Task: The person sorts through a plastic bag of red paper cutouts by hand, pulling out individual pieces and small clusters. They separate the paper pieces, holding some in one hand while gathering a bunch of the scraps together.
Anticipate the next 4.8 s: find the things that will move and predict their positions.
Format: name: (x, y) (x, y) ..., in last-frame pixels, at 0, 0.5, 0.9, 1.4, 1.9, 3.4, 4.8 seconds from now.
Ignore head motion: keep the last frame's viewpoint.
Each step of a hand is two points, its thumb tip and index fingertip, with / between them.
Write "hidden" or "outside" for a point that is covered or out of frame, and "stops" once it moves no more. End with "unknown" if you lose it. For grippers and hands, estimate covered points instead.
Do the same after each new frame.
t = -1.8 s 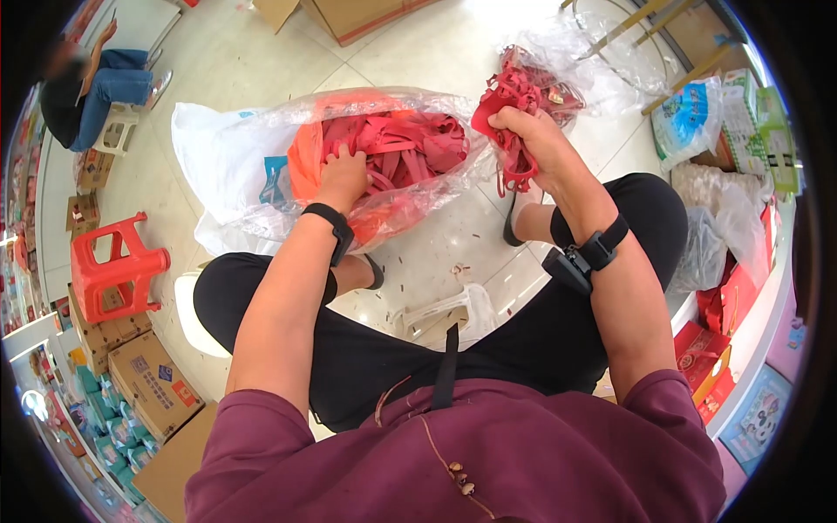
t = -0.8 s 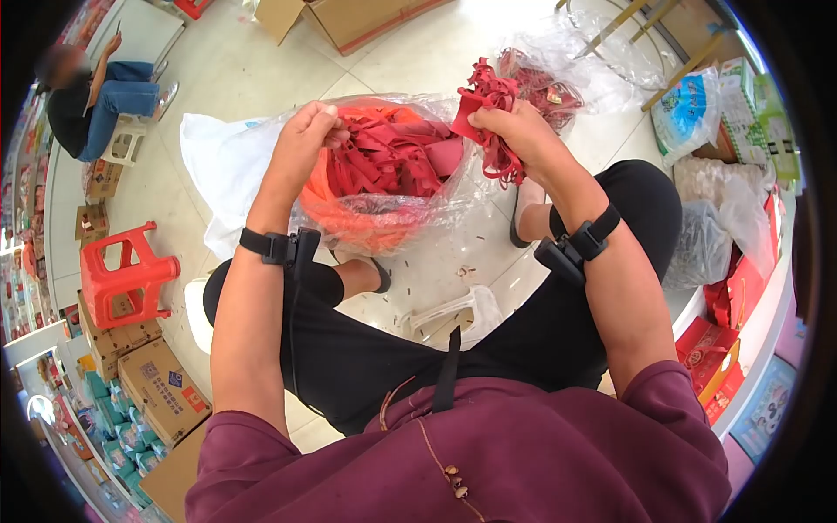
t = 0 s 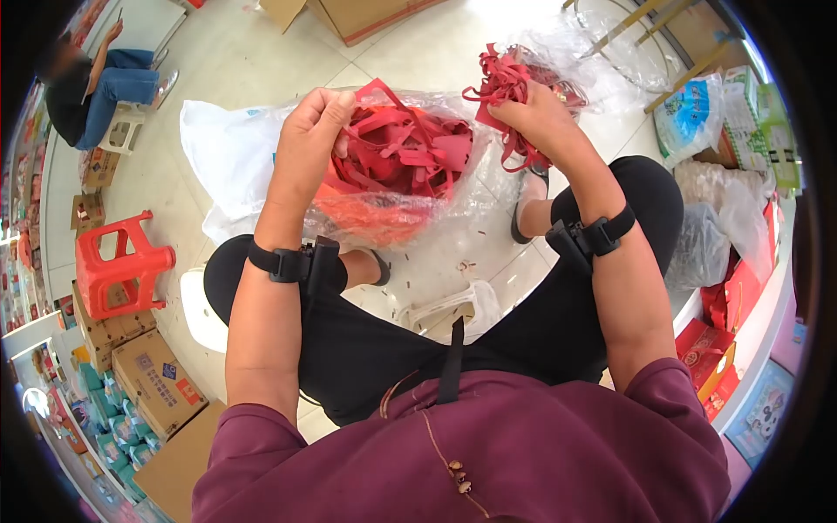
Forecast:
bunch of red paper scraps: (505, 99) (485, 92) (459, 104) (472, 88) (509, 78) (490, 105) (515, 84)
left hand: (350, 97)/(354, 116) (381, 113)/(380, 128) (388, 100)/(393, 111) (453, 160)/(448, 163) (380, 148)/(398, 166) (406, 156)/(413, 155) (432, 147)/(417, 125)
right hand: (495, 107)/(501, 107) (469, 107)/(455, 93) (445, 111)/(435, 111) (459, 81)/(449, 96) (493, 57)/(477, 68) (474, 96)/(462, 108) (500, 63)/(496, 81)

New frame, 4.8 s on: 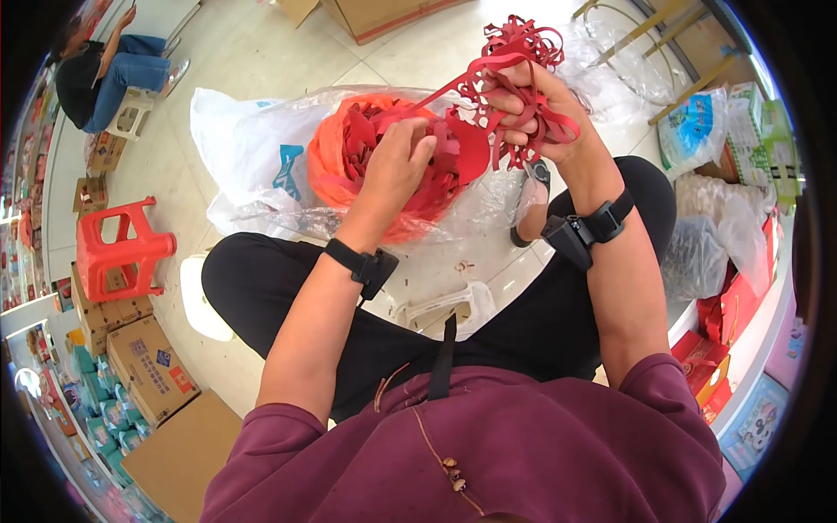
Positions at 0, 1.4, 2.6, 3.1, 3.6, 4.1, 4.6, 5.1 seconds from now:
bunch of red paper scraps: (518, 86) (535, 84) (567, 82) (591, 82) (567, 79) (456, 138) (495, 106) (547, 87)
left hand: (437, 145)/(424, 123) (385, 169)/(373, 174) (378, 154)/(374, 128) (398, 158)/(376, 125) (403, 114)/(396, 118) (414, 125)/(412, 121) (391, 151)/(381, 153) (387, 153)/(376, 150)
right hand: (505, 66)/(500, 82) (530, 55)/(516, 68) (584, 46)/(547, 51) (614, 51)/(593, 56) (565, 52)/(529, 59) (443, 133)/(436, 145) (483, 88)/(479, 114) (550, 57)/(528, 71)

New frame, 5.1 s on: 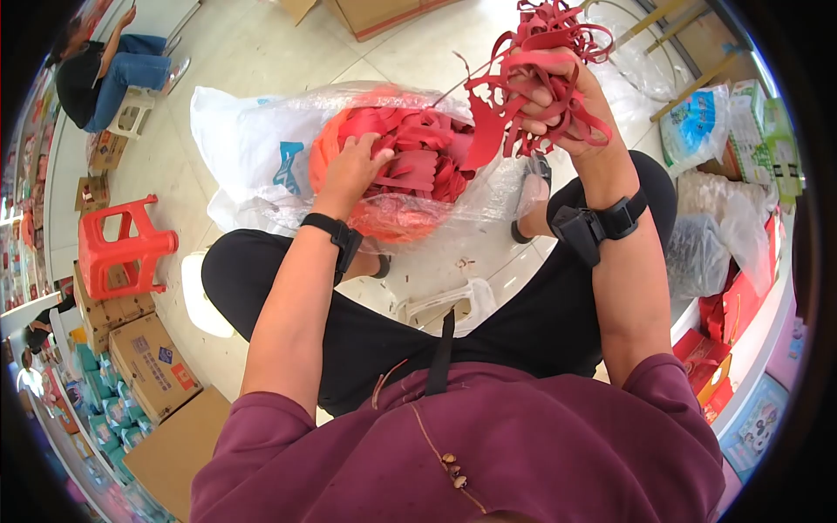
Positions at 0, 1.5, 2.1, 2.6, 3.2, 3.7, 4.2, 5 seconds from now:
bunch of red paper scraps: (544, 81) (441, 151) (549, 83) (518, 91) (438, 149) (465, 122) (530, 83) (564, 76)
left hand: (386, 149)/(376, 146) (415, 157)/(408, 141) (395, 164)/(381, 163) (388, 142)/(379, 140) (403, 153)/(398, 138) (408, 155)/(396, 153) (417, 156)/(404, 153) (368, 148)/(373, 157)
right hand: (547, 51)/(525, 65) (426, 161)/(417, 157) (563, 79)/(548, 65) (504, 72)/(495, 83) (423, 158)/(413, 152) (443, 118)/(434, 119) (520, 57)/(504, 67) (585, 46)/(568, 56)

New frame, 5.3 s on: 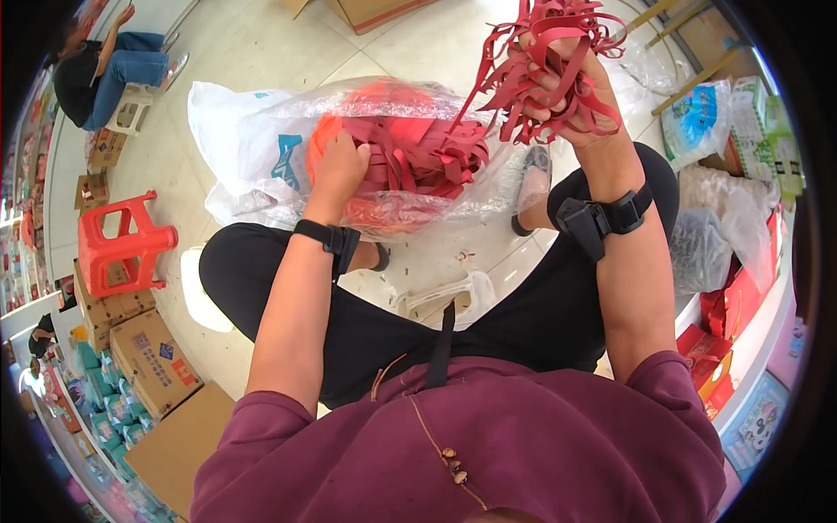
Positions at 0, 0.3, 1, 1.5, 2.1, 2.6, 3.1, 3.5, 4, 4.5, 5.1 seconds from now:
bunch of red paper scraps: (549, 68) (557, 73) (604, 72) (591, 76) (579, 77) (552, 80) (488, 104) (435, 141) (438, 134) (468, 111) (502, 94)
left hand: (367, 143)/(351, 136) (430, 169)/(431, 136) (381, 163)/(380, 155) (416, 177)/(418, 159) (414, 177)/(415, 167) (402, 164)/(397, 161) (394, 158)/(390, 160) (397, 149)/(399, 148) (392, 150)/(389, 139) (400, 160)/(392, 146) (401, 164)/(389, 161)
right hand: (556, 43)/(538, 38) (571, 39)/(545, 38) (650, 33)/(612, 50) (621, 32)/(599, 43) (592, 34)/(567, 51) (547, 56)/(515, 53) (470, 113)/(455, 106) (426, 160)/(418, 155) (428, 145)/(416, 139) (449, 110)/(445, 118) (490, 81)/(481, 92)

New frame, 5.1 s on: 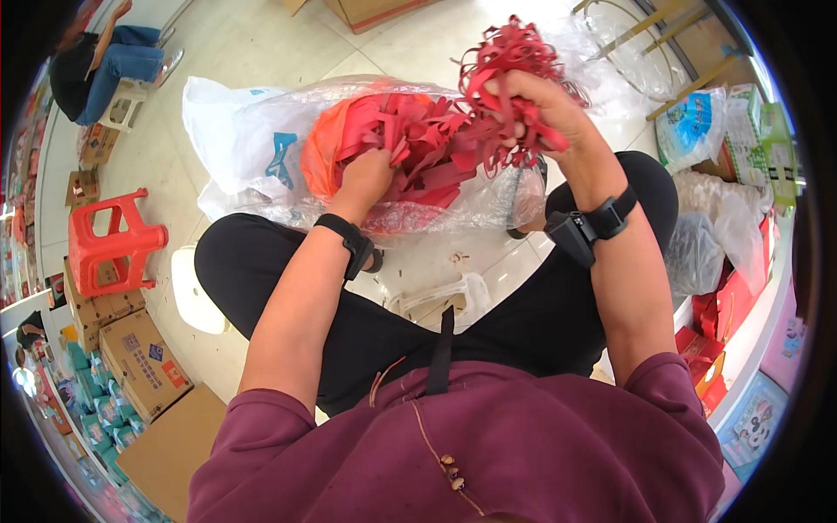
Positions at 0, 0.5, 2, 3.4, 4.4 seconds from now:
bunch of red paper scraps: (510, 97) (516, 94) (545, 89) (618, 74) (590, 83)
left hand: (399, 164)/(386, 161) (434, 153)/(412, 117) (443, 137)/(446, 127) (396, 145)/(376, 130) (467, 67)/(520, 95)
right hand: (498, 83)/(488, 94) (503, 85)/(495, 98) (538, 64)/(525, 80) (635, 45)/(621, 49) (609, 49)/(542, 38)

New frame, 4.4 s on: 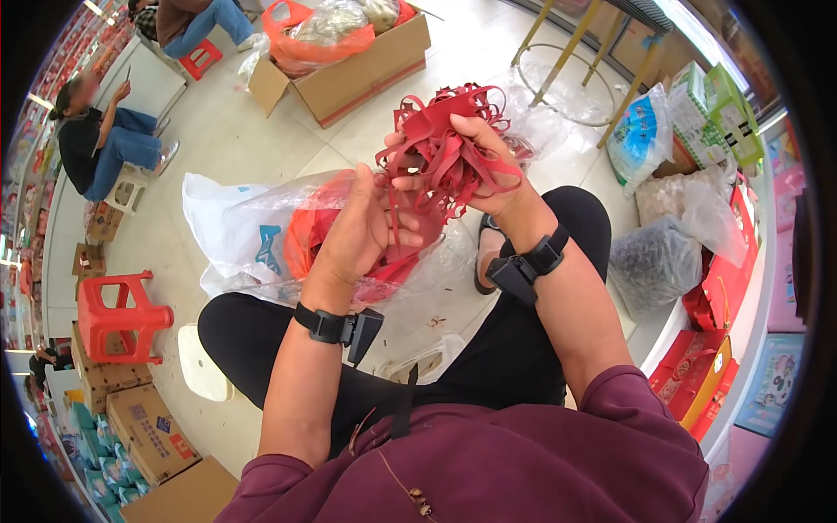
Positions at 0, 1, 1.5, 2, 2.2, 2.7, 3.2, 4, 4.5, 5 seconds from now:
bunch of red paper scraps: (447, 146) (530, 155) (537, 157) (533, 155) (523, 161) (523, 158) (506, 172) (511, 174) (484, 211) (484, 211)
left hand: (360, 164)/(411, 171) (450, 170)/(465, 184) (444, 168)/(456, 177) (489, 163)/(483, 171) (527, 159)/(522, 161) (435, 156)/(448, 158) (420, 156)/(438, 159) (490, 175)/(487, 177) (357, 205)/(357, 206) (329, 221)/(330, 225)
right hand: (455, 113)/(403, 127) (535, 138)/(522, 140) (536, 138)/(533, 138) (545, 128)/(533, 129) (546, 127)/(528, 131) (563, 124)/(563, 132) (568, 121)/(564, 130) (546, 122)/(545, 133) (517, 142)/(522, 149) (395, 164)/(397, 182)

